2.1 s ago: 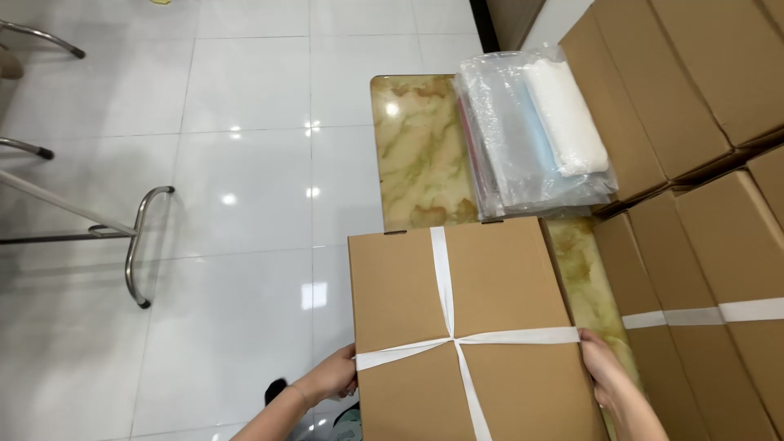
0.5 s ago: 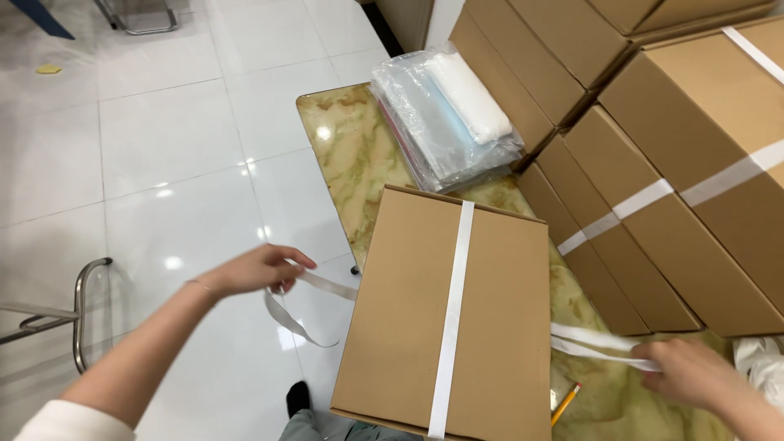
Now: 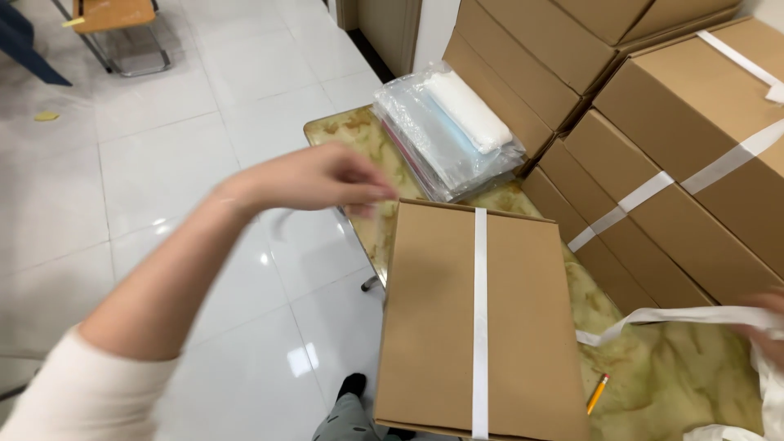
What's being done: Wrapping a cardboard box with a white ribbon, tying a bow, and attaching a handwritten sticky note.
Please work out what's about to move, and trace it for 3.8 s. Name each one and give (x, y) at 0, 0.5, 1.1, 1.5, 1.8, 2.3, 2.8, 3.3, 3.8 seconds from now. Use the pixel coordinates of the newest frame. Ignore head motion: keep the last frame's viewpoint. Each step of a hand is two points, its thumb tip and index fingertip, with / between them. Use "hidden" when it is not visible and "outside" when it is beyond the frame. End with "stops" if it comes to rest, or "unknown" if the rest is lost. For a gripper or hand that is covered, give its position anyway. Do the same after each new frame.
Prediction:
white ribbon: (480, 316) (477, 287) (480, 311) (477, 295) (475, 304) (477, 305) (475, 316) stops
left hand: (389, 200)/(388, 213) (587, 237)/(589, 213) (523, 288)/(509, 303) (414, 278)/(406, 286) (398, 283)/(420, 286) (416, 308)/(449, 295) (404, 307)/(416, 314) (447, 322)/(464, 318) (460, 300)/(467, 290)

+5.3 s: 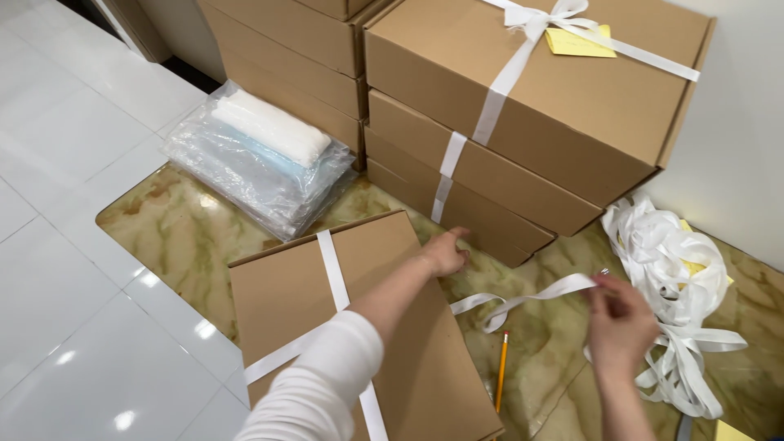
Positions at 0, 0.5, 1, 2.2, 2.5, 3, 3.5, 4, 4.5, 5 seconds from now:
white ribbon: (343, 309) (343, 312) (334, 331) (342, 315) (342, 315) (337, 321) (339, 318) (343, 317) (335, 329) (348, 322)
left hand: (466, 253)/(469, 238) (473, 301)/(470, 332) (335, 409)/(342, 436) (399, 338)/(392, 310) (400, 342)/(388, 316) (368, 379)/(374, 341) (299, 402)/(313, 381) (352, 332)/(344, 337) (202, 375)/(193, 380) (202, 382)/(198, 389)
right hand: (590, 291)/(592, 280) outside (321, 394)/(315, 378) (399, 316)/(419, 323) (394, 327)/(415, 333) (385, 329)/(396, 329) (376, 327)/(384, 318) (367, 330)/(378, 318) (432, 268)/(435, 274) (437, 250)/(449, 251)

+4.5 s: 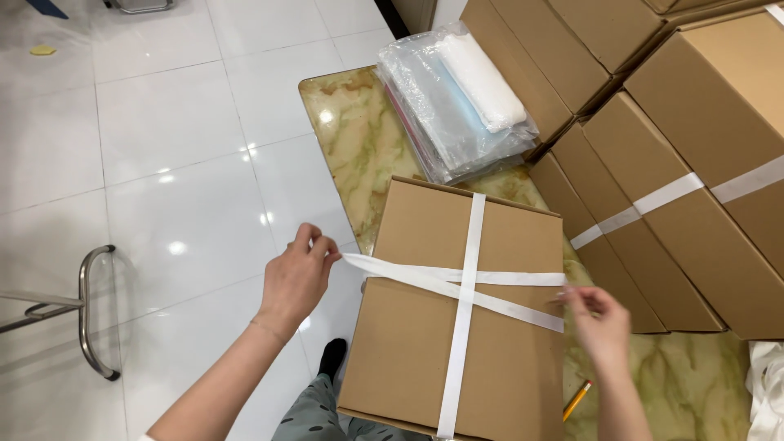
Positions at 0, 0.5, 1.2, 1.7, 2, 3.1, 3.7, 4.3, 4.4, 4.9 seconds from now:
white ribbon: (468, 287) (468, 287) (465, 297) (474, 293) (476, 304) (474, 296) (471, 295) (465, 293) stops
left hand: (339, 254)/(329, 253) (339, 259)/(331, 262) (431, 222)/(424, 217) (490, 229)/(484, 230) (493, 261)/(494, 282) (349, 243)/(353, 257) (375, 294)/(360, 310) (460, 297)/(439, 309) (465, 283)/(463, 291) (469, 268)/(472, 267)
right hand: (565, 289)/(563, 296) (562, 276)/(569, 284) (528, 266)/(527, 261) (492, 271)/(485, 290) (490, 293)/(511, 314) (558, 337)/(550, 329) (577, 364)/(578, 361) (502, 306)/(494, 310) (509, 296)/(498, 294) (490, 281)/(491, 271)

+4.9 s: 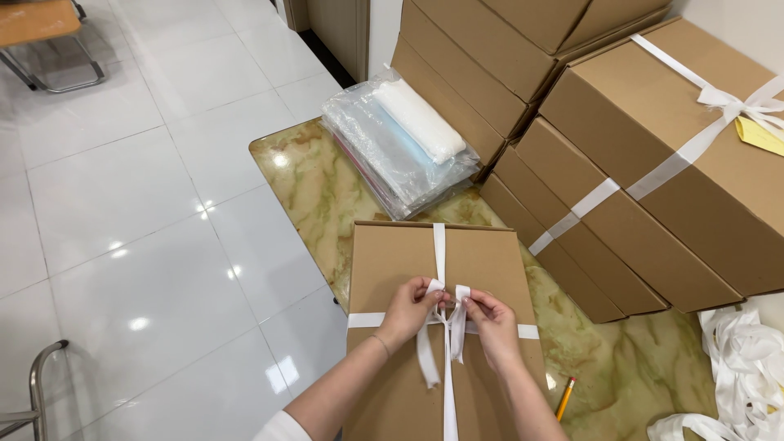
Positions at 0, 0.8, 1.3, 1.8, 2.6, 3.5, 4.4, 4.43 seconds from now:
left hand: (442, 293)/(444, 292) (450, 306)/(439, 290) (441, 309)/(443, 290) (440, 310)/(442, 301) (439, 298)/(431, 298) (437, 320)/(436, 304) (456, 332)/(458, 333) (456, 334)/(456, 333)
right hand: (464, 301)/(463, 292) (462, 307)/(456, 296) (457, 304)/(456, 298) (457, 314)/(453, 310) (455, 320)/(450, 315) (475, 335)/(478, 318) (461, 355)/(461, 351) (464, 354)/(463, 348)

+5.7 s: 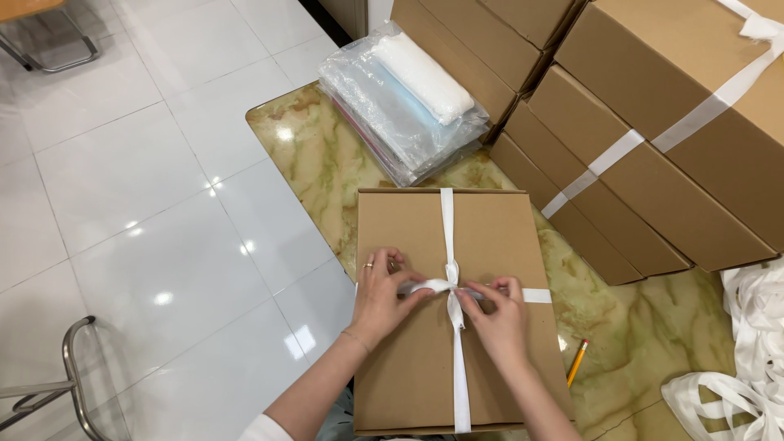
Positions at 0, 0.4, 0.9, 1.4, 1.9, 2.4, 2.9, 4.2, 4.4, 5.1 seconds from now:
brown cardboard box: (456, 301) (456, 301) (456, 301) (456, 301) (456, 301) (456, 301) (456, 301) (456, 301) (450, 302) (472, 298)
white ribbon: (453, 288) (453, 289) (454, 288) (455, 289) (456, 290) (455, 290) (454, 292) (456, 294) (455, 295) (483, 291)
left hand: (430, 289)/(420, 280) (436, 294)/(427, 288) (407, 293)/(401, 287) (452, 267)/(444, 261) (439, 267)/(432, 267) (445, 269)/(436, 273) (432, 275)/(428, 273) (336, 232)/(336, 212) (356, 196)/(364, 190) (355, 250)/(350, 237)
right hand: (460, 294)/(468, 282) (453, 294)/(459, 283) (454, 296)/(463, 283) (475, 302)/(480, 301) (475, 300)/(481, 308) (477, 299)/(482, 310) (484, 301)/(487, 310) (587, 430)/(629, 438) outside (576, 403)/(584, 396)

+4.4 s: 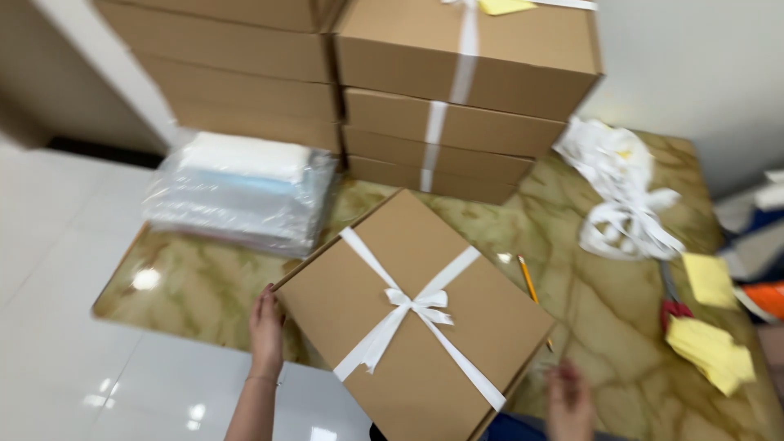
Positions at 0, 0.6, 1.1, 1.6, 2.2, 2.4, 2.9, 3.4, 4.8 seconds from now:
brown cardboard box: (412, 314) (424, 295) (428, 274) stops
white ribbon: (410, 305) (427, 284) (434, 277) stops
handwritten yellow sticky note: (698, 342) (698, 342) (698, 342) (698, 342) (694, 323) (712, 304) (644, 311) (532, 286) (458, 293)
left hand: (269, 298)/(271, 286) (305, 339)/(292, 332) (407, 318)/(389, 296) (671, 357)/(695, 339) (666, 351)/(678, 338) (670, 351)/(680, 342) (628, 306)/(633, 308) (514, 286)/(517, 290) (441, 289)/(460, 283)
right hand: (551, 372)/(561, 362) (542, 307)/(542, 295) (679, 332)/(680, 327) (682, 348)/(687, 322) (695, 333)/(691, 323) (732, 313)/(724, 306) (654, 306)/(647, 296) (526, 293)/(526, 273) (469, 291)/(473, 284)

